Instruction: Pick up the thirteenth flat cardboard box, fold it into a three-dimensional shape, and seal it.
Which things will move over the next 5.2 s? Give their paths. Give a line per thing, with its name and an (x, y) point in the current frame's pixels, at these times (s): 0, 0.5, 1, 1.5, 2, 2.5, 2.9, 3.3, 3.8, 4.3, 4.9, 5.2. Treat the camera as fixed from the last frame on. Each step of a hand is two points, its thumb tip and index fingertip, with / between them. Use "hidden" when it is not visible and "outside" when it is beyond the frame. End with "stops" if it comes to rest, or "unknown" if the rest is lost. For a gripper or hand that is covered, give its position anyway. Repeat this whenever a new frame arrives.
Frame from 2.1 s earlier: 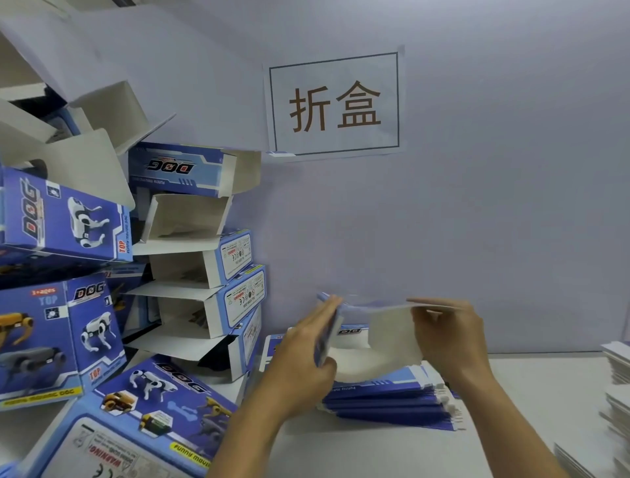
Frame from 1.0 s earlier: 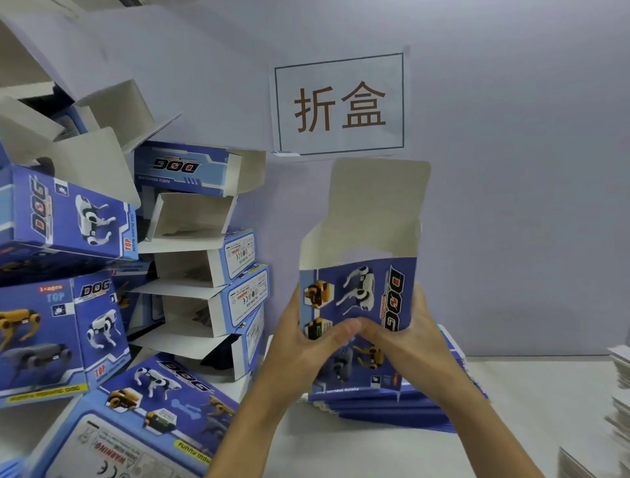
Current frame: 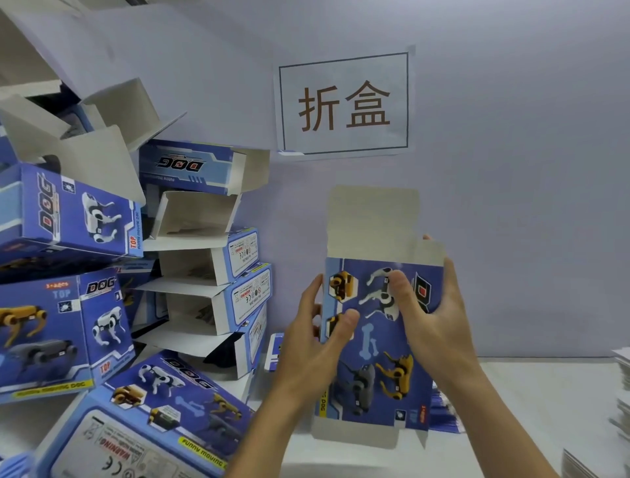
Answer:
blue robot dog cardboard box: (379, 340) (348, 360) (349, 362) (354, 364) (363, 363) (365, 363) (360, 364) (359, 371) (358, 374) (354, 374) (362, 324) (378, 357)
left hand: (356, 313)/(330, 273) (336, 290)/(297, 251) (316, 274)/(322, 281) (297, 286)/(305, 273) (322, 272)/(309, 270) (317, 272)/(319, 270) (314, 281)/(318, 291) (304, 293)/(313, 261) (303, 293)/(321, 285) (270, 285)/(282, 262) (279, 273)/(299, 271) (271, 271)/(290, 279)
right hand: (395, 274)/(421, 235) (343, 304)/(389, 249) (355, 298)/(365, 277) (376, 284)/(374, 283) (384, 270)/(388, 267) (397, 265)/(398, 259) (395, 274)/(362, 281) (378, 293)/(370, 269) (391, 290)/(376, 290) (412, 286)/(382, 262) (412, 268)/(378, 267) (400, 298)/(381, 319)

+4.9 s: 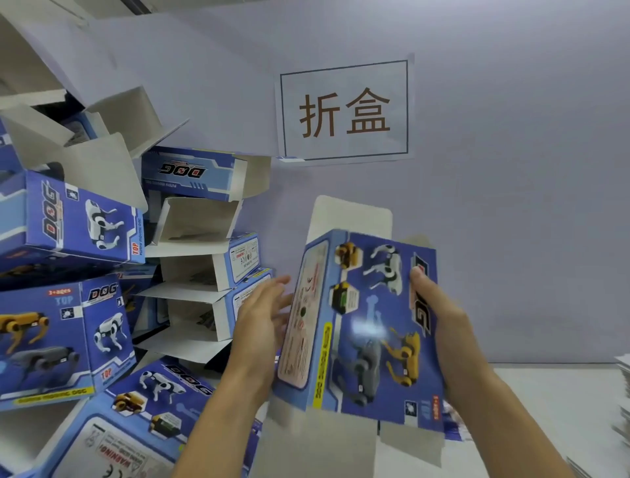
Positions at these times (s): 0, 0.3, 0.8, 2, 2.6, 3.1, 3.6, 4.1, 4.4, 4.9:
blue robot dog cardboard box: (362, 330) (379, 364) (382, 397) (380, 401) (387, 341) (338, 362) (346, 369) (349, 372) (347, 372) (343, 366)
left hand: (280, 279)/(300, 277) (271, 277)/(291, 285) (313, 324)/(320, 331) (309, 317)/(303, 297) (280, 292)/(288, 285) (298, 278)/(302, 265) (293, 294)/(307, 299) (300, 297)/(297, 271) (298, 293)/(300, 256) (282, 287)/(316, 285)
right hand: (412, 275)/(378, 273) (400, 305)/(382, 326) (382, 324)/(374, 354) (372, 307)/(355, 306) (403, 298)/(415, 244) (344, 334)/(358, 270) (377, 277)/(358, 289) (377, 295)/(380, 278) (378, 296)/(376, 264) (391, 285)/(369, 299)

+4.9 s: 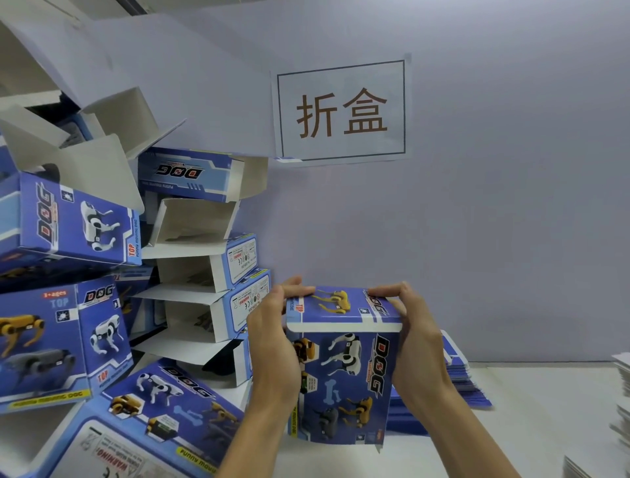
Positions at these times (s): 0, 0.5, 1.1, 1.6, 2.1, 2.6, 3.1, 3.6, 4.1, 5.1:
blue robot dog cardboard box: (342, 367) (341, 366) (342, 366) (341, 366) (339, 366) (349, 366) (342, 366) (316, 312) (319, 281) (328, 400)
left hand: (280, 288)/(314, 286) (327, 304)/(317, 284) (314, 307)/(323, 298) (313, 308)/(328, 314) (307, 318)/(324, 315) (353, 343)/(343, 324) (343, 342)/(339, 323) (253, 280)/(243, 276) (255, 298)/(270, 302) (286, 319)/(297, 301)
right hand: (389, 285)/(367, 299) (364, 314)/(361, 290) (366, 323)/(364, 308) (370, 315)/(362, 299) (366, 323)/(359, 297) (375, 318)/(373, 292) (370, 317)/(366, 293) (410, 295)/(402, 283) (323, 318)/(349, 320) (356, 358)/(362, 315)

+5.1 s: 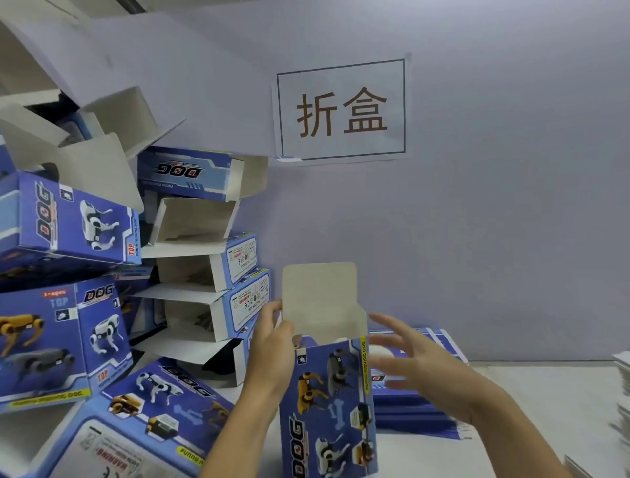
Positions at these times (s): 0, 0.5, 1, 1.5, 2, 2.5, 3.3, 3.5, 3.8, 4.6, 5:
blue robot dog cardboard box: (328, 399) (332, 406) (335, 408) (324, 406) (324, 404) (347, 409) (349, 415) (352, 416) (353, 416) (351, 413) (351, 418)
left hand: (286, 318)/(297, 300) (297, 327)/(299, 318) (303, 318)/(286, 343) (273, 344)/(279, 356) (277, 338)/(280, 353) (297, 348)/(305, 360) (316, 330)/(313, 339) (320, 332)/(314, 336) (320, 331)/(314, 337) (329, 298)/(333, 295) (337, 303)/(341, 287)
right hand: (357, 357)/(362, 314) (377, 334)/(383, 355) (379, 324)/(393, 356) (378, 345)/(369, 352) (374, 345)/(370, 357) (390, 346)/(385, 358) (384, 312)/(380, 312) (392, 334)/(390, 336) (389, 346)/(386, 348) (389, 293)/(384, 283) (378, 294)/(377, 275)

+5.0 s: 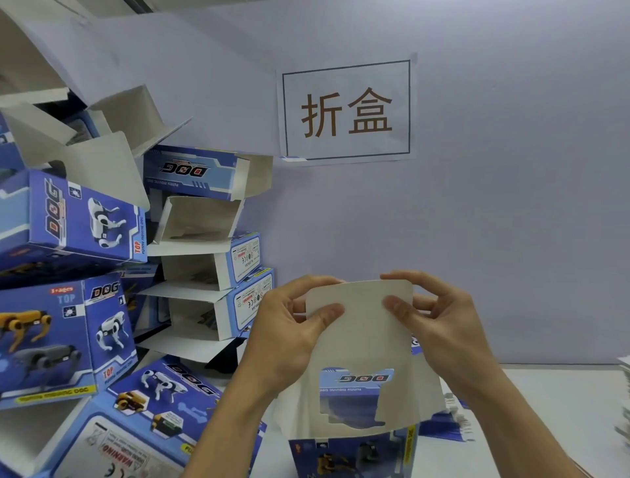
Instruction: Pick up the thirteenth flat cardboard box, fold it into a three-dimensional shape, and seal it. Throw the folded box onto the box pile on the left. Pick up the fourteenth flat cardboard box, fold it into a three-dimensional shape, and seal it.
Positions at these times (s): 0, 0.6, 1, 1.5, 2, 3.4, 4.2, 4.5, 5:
blue robot dog cardboard box: (354, 419) (357, 417) (399, 389) (404, 348) (276, 149) (229, 117) stops
blue robot dog cardboard box: (362, 375) (362, 375) (362, 375) (362, 375) (362, 375) (364, 363) (364, 358) (369, 362) (369, 362)
left hand: (342, 303)/(347, 287) (343, 299)/(353, 285) (355, 348)/(355, 304) (351, 351)/(349, 301) (264, 251)/(280, 223) (342, 408)/(343, 378) (316, 369)/(330, 352) unknown
right hand: (383, 295)/(382, 275) (385, 296)/(382, 288) (473, 289)/(478, 271) (526, 315)/(508, 291) (432, 379)/(418, 371) (390, 390)/(384, 370) (380, 388)/(378, 375) (290, 369)/(284, 373) unknown

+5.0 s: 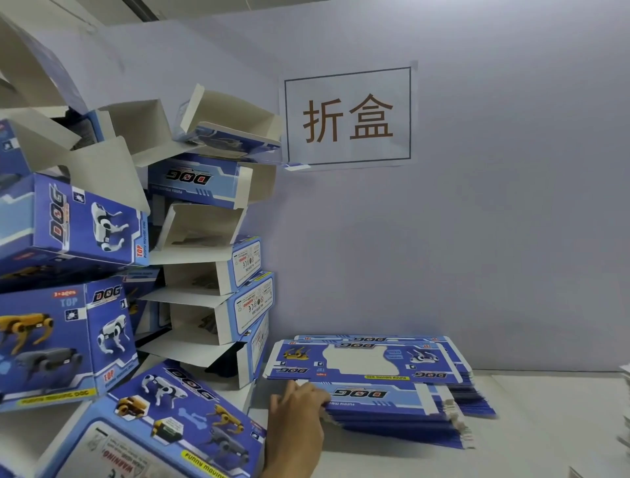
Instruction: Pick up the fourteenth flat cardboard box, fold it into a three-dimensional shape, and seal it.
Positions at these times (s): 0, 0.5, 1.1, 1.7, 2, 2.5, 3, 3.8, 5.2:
blue robot dog cardboard box: (364, 373) (364, 373) (391, 303) (362, 300) (352, 300) (389, 336) (350, 324) (322, 319) (398, 331)
left hand: (319, 394)/(333, 383) (320, 374)/(330, 365) (321, 340)/(321, 322) (347, 313)/(293, 273) (311, 305)/(297, 299) (333, 318)/(320, 285) (364, 314)/(331, 272) (316, 314)/(297, 272) (374, 386)/(341, 278)

